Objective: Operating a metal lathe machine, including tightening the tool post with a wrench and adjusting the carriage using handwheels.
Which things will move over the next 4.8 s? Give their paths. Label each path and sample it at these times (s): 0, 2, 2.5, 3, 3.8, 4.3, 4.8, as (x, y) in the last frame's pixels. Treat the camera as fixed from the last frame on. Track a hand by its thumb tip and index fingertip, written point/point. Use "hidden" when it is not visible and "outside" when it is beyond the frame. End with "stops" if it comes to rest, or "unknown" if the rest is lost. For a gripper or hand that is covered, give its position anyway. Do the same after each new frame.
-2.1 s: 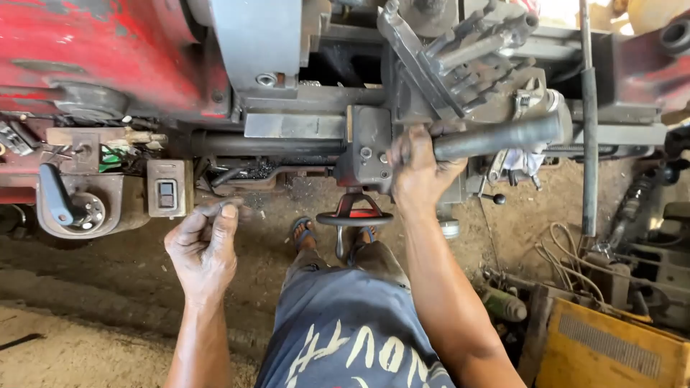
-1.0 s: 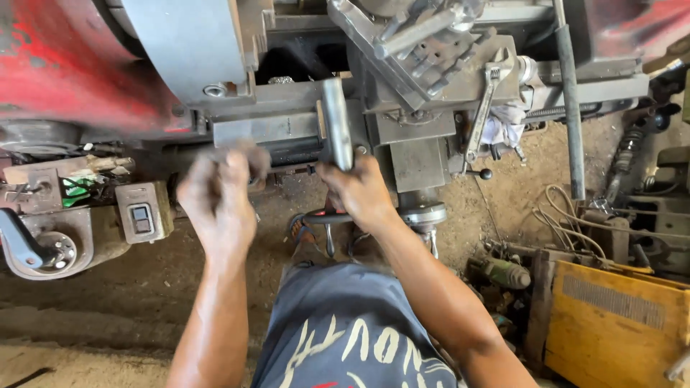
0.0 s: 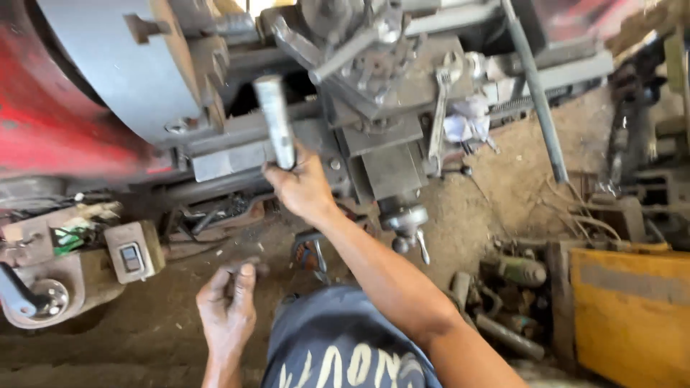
steel extension pipe: (276, 124) hidden hidden (528, 145) (533, 78) (534, 53) (556, 53)
welded tool post socket wrench: (367, 38) (367, 38) (367, 38) (367, 38) (367, 38) (367, 38) (339, 37)
square tool post with clamp bolts: (372, 67) (372, 67) (372, 67) (372, 67) (382, 85) (368, 59) (368, 59)
left hand: (248, 267)/(257, 266) (296, 219)/(297, 213) (277, 212)/(283, 206) (294, 131)/(301, 129) (354, 54)/(346, 30) (500, 83)/(516, 23) (280, 58)/(293, 54)

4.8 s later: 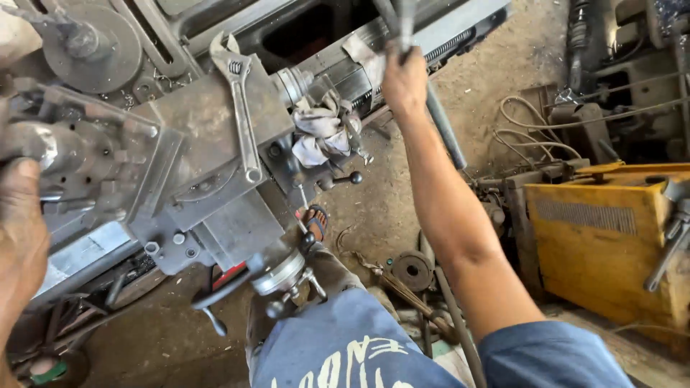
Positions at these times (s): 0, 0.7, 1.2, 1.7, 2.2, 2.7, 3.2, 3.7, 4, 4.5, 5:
steel extension pipe: (405, 24) (436, 1) (244, 116) hidden hidden hidden hidden hidden hidden hidden hidden
welded tool post socket wrench: (38, 145) (4, 167) (4, 167) (4, 167) (4, 167) (20, 121) (10, 144) (78, 47) outside (130, 25) outside
square tool post with clamp bolts: (86, 167) (117, 168) (109, 153) (88, 146) (66, 168) (106, 144) (100, 149) (89, 146) (69, 154) (88, 149) (112, 140)
steel cutting tool holder bar: (17, 202) (18, 195) (7, 163) outside (7, 164) (50, 146) (43, 144) (48, 149) (19, 149) (35, 141) (58, 132)
left hand: outside outside/(12, 162) outside/(29, 147) outside/(20, 191) outside/(59, 168) outside/(59, 145) outside/(63, 142) outside/(53, 143) outside/(41, 142) (7, 121)/(37, 160) (20, 129)/(64, 135)
right hand: (391, 44)/(391, 53) outside (99, 110)/(87, 109) (91, 98)/(124, 65) (7, 173)/(37, 139) outside outside/(42, 161) outside outside outside (48, 310)/(66, 296)

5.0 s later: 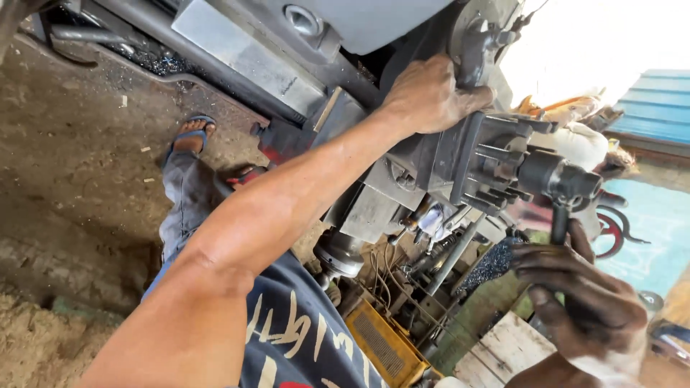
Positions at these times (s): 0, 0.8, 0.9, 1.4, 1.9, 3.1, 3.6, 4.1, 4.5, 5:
welded tool post socket wrench: (562, 185) (590, 161) (556, 171) (563, 182) (563, 182) (563, 182) (561, 189) (577, 180) (554, 183) (558, 175)
square tool post with clamp bolts: (491, 160) (491, 160) (491, 160) (491, 160) (487, 160) (471, 153) (466, 159) (482, 155) stops
steel cutting tool holder bar: (466, 92) (467, 101) (467, 101) (467, 101) (461, 94) (455, 104) (449, 109) (461, 102) (458, 104) (462, 98)
left hand: (494, 94)/(460, 92) (426, 96)/(433, 103) (422, 106)/(434, 105) (420, 112)/(441, 106) (498, 77)/(455, 110) (487, 87)/(432, 106) (484, 92)/(427, 89) (497, 84)/(446, 84) (497, 86)/(446, 87) (500, 89)/(453, 78)
right hand: (529, 292)/(517, 281) (599, 126)/(620, 86) (578, 167)/(599, 170) (615, 183)/(648, 158) (475, 214)/(544, 181) (500, 194)/(515, 164) (619, 277)/(605, 229) (544, 233)/(524, 243) (506, 193)/(542, 220) (515, 196)/(522, 174)

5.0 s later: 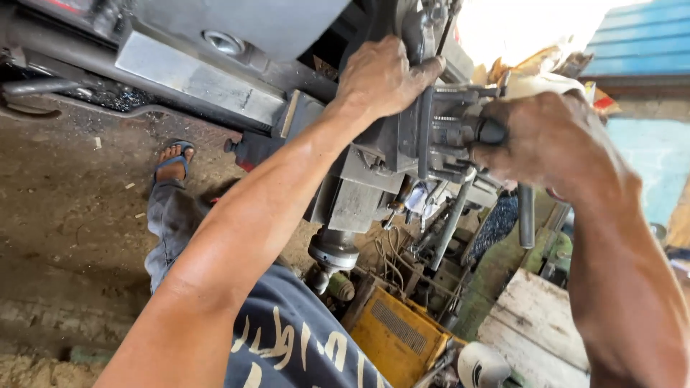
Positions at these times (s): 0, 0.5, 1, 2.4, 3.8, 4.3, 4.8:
square tool post with clamp bolts: (447, 134) (450, 132) (451, 118) (443, 137) hidden hidden hidden
steel cutting tool holder bar: (413, 81) (415, 79) (412, 73) (395, 119) hidden hidden hidden
left hand: (444, 66)/(401, 63) (445, 58)/(400, 69) (436, 53)/(408, 70) (430, 90)/(395, 102) unknown
right hand: (480, 165)/(483, 143) (664, 82)/(645, 77) (493, 135)/(490, 132) (485, 128)/(481, 115) unknown

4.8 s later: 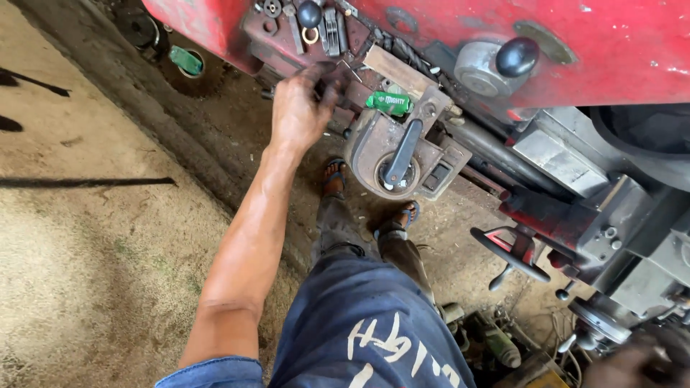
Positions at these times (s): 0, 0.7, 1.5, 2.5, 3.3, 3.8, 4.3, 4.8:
flat wooden stick: (405, 75) (370, 41) (341, 37) hidden (364, 65) (364, 65) hidden hidden
small metal plate with corner holes: hidden (387, 78) (387, 78) (387, 52) (328, 202) (525, 272) (642, 190) hidden
left hand: (336, 84)/(336, 66) (315, 52)/(313, 21) (291, 52)/(269, 16) (365, 60)/(378, 58) (337, 187)/(336, 177) (555, 267)/(547, 259) outside/(669, 214) outside
right hand: (651, 334)/(656, 323) (513, 265)/(519, 260) (505, 257)/(511, 247) (479, 271)/(482, 264) (498, 275)/(489, 260) (617, 322)/(627, 306) outside outside

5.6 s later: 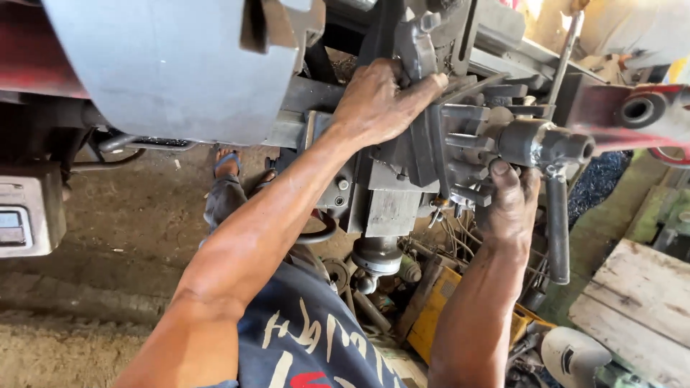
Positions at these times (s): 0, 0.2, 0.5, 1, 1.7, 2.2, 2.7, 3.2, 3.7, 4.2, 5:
steel cutting tool holder bar: (423, 99) (416, 110) (421, 101) (424, 98) (419, 109) (444, 147) (439, 149) (447, 148) (429, 147) (435, 132) (434, 130)
left hand: (442, 80)/(404, 100) (437, 89)/(389, 108) (436, 90)/(416, 111) (444, 85)/(417, 95) (377, 84)/(404, 81) (361, 129)/(369, 133) (403, 134)/(405, 133) (419, 141)/(411, 154) (415, 139)/(391, 161) (376, 144)/(418, 165) (383, 132)/(420, 134)
right hand: (511, 168)/(492, 131) (503, 159)/(509, 139) (521, 169)/(506, 162) (521, 190)/(482, 170) (458, 128)/(458, 64) (442, 122)/(478, 94) (438, 109)/(444, 61) (448, 102)/(447, 56) (427, 101)/(422, 60) (437, 95)/(451, 62) (468, 75)/(459, 31)

